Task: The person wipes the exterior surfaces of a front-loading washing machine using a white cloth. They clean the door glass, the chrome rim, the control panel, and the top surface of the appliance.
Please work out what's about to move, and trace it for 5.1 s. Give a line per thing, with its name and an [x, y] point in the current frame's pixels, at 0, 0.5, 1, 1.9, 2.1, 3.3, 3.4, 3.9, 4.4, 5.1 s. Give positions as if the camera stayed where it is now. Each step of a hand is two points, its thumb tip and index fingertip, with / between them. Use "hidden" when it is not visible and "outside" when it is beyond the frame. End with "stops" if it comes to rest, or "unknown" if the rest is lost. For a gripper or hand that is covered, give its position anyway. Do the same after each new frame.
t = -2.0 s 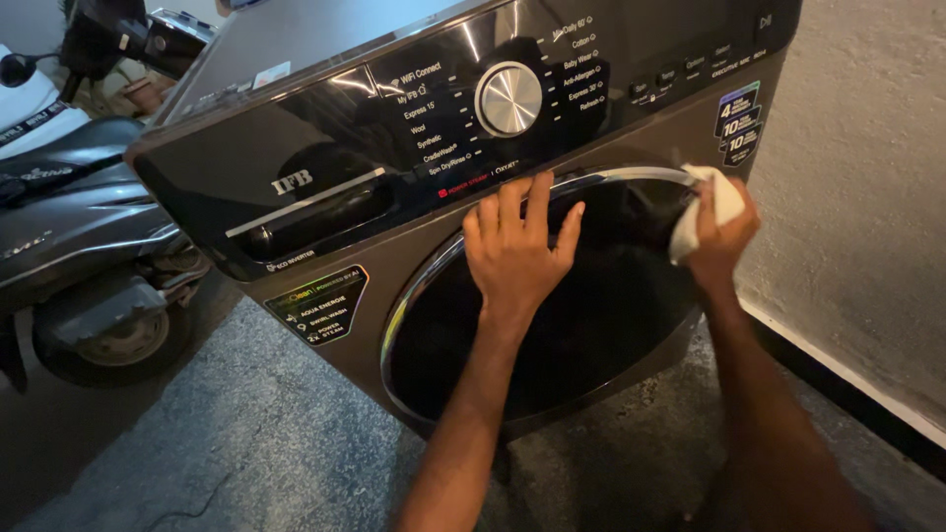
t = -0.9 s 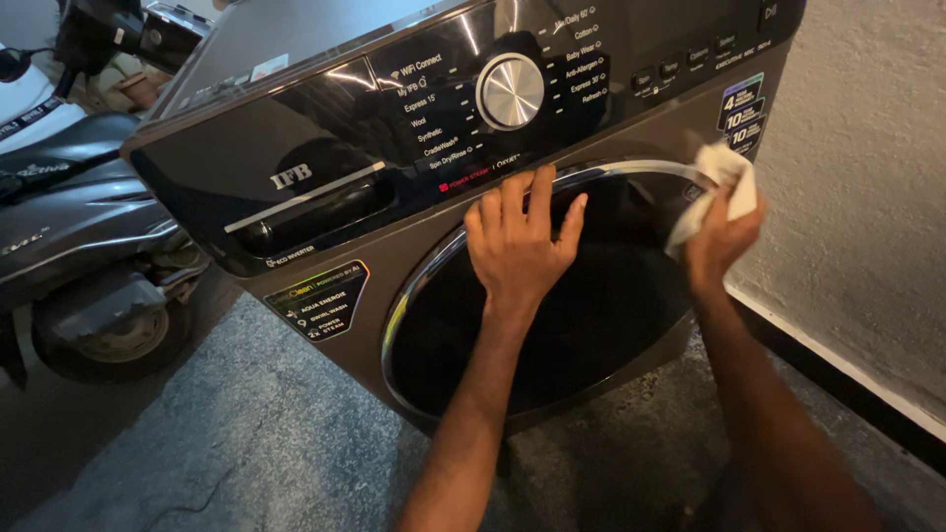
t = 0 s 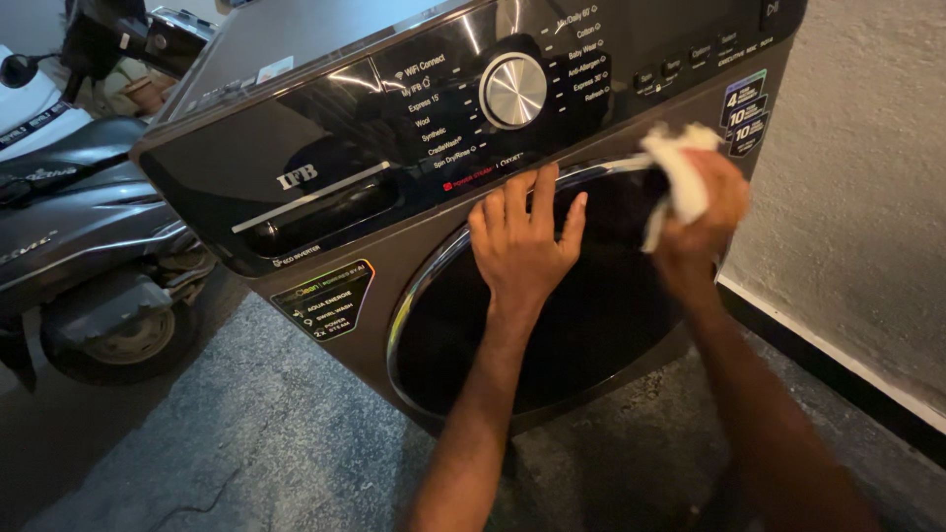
white cloth: [678, 171] [673, 169] [741, 172] [673, 126] [622, 138] [426, 253] [430, 247] [431, 255] [599, 137] [695, 135]
left hand: [579, 191]/[546, 165] [581, 191]/[548, 165] [579, 191]/[546, 164] [569, 197]/[546, 166] [561, 203]/[544, 170] [435, 300]/[404, 282] [417, 305]/[393, 287] [423, 299]/[400, 290] [403, 295]/[398, 293] [416, 296]/[401, 301]
right hand: [680, 191]/[686, 164] [692, 189]/[697, 173] [733, 192]/[743, 189] [642, 175]/[658, 144] [617, 191]/[624, 153] [427, 302]/[420, 273] [441, 293]/[430, 264] [420, 302]/[419, 271] [574, 173]/[585, 141] [673, 171]/[680, 153]

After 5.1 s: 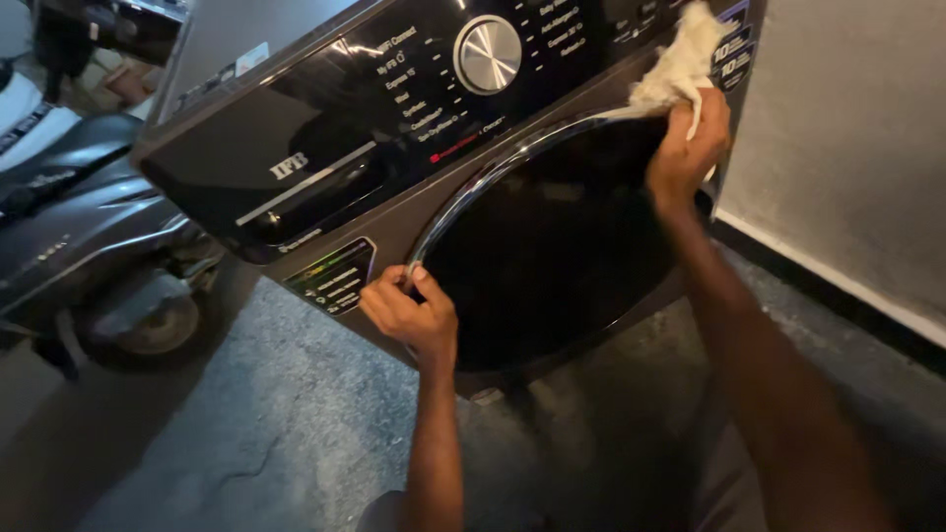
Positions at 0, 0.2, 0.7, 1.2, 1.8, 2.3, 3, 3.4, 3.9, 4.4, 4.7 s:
white cloth: [684, 66] [628, 84] [749, 90] [750, 178] [497, 366] [390, 303] [461, 170] [610, 89] [661, 86] [708, 104] [730, 107]
left hand: [416, 264]/[403, 270] [419, 264]/[407, 271] [432, 294]/[395, 289] [436, 312]/[398, 308] [425, 328]/[392, 325] [364, 357]/[366, 332] [431, 245]/[398, 246] [430, 244]/[399, 241] [429, 240]/[399, 239] [444, 232]/[403, 236] [526, 177]/[464, 162]
right hand: [664, 107]/[670, 87] [629, 122]/[637, 106] [718, 134]/[731, 113] [737, 191]/[728, 186] [532, 338]/[507, 335] [428, 302]/[377, 299] [477, 223]/[464, 176] [590, 122]/[603, 96] [646, 95]/[658, 86] [693, 112]/[696, 106] [722, 110]/[715, 111]

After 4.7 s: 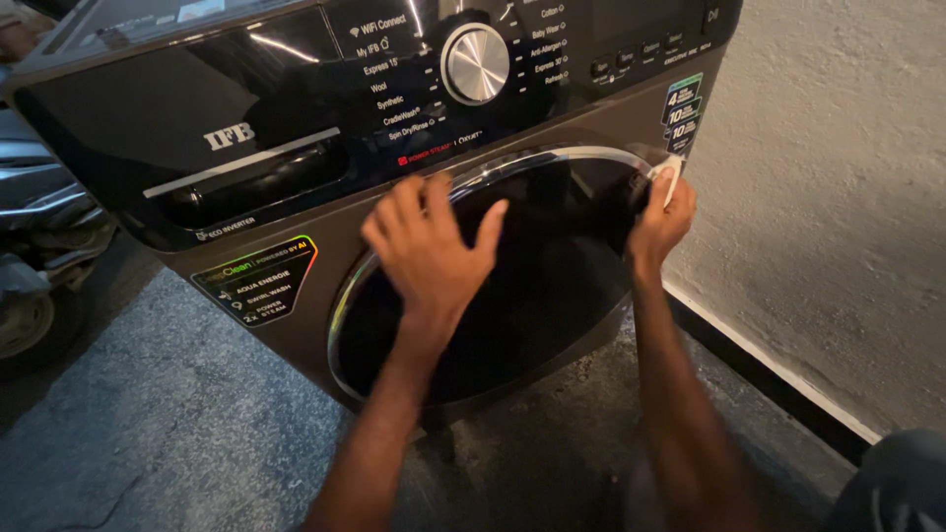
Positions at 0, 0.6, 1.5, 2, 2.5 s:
white cloth: [670, 173] [674, 175] [683, 227] [681, 200] [673, 197]
left hand: [499, 203]/[438, 179] [522, 190]/[461, 173] [562, 197]/[512, 157] [637, 194]/[621, 152] [641, 187]/[620, 152]
right hand: [664, 174]/[656, 175] [666, 187]/[665, 181] [667, 214]/[666, 217] [668, 203]/[678, 196] [647, 208]/[667, 190]

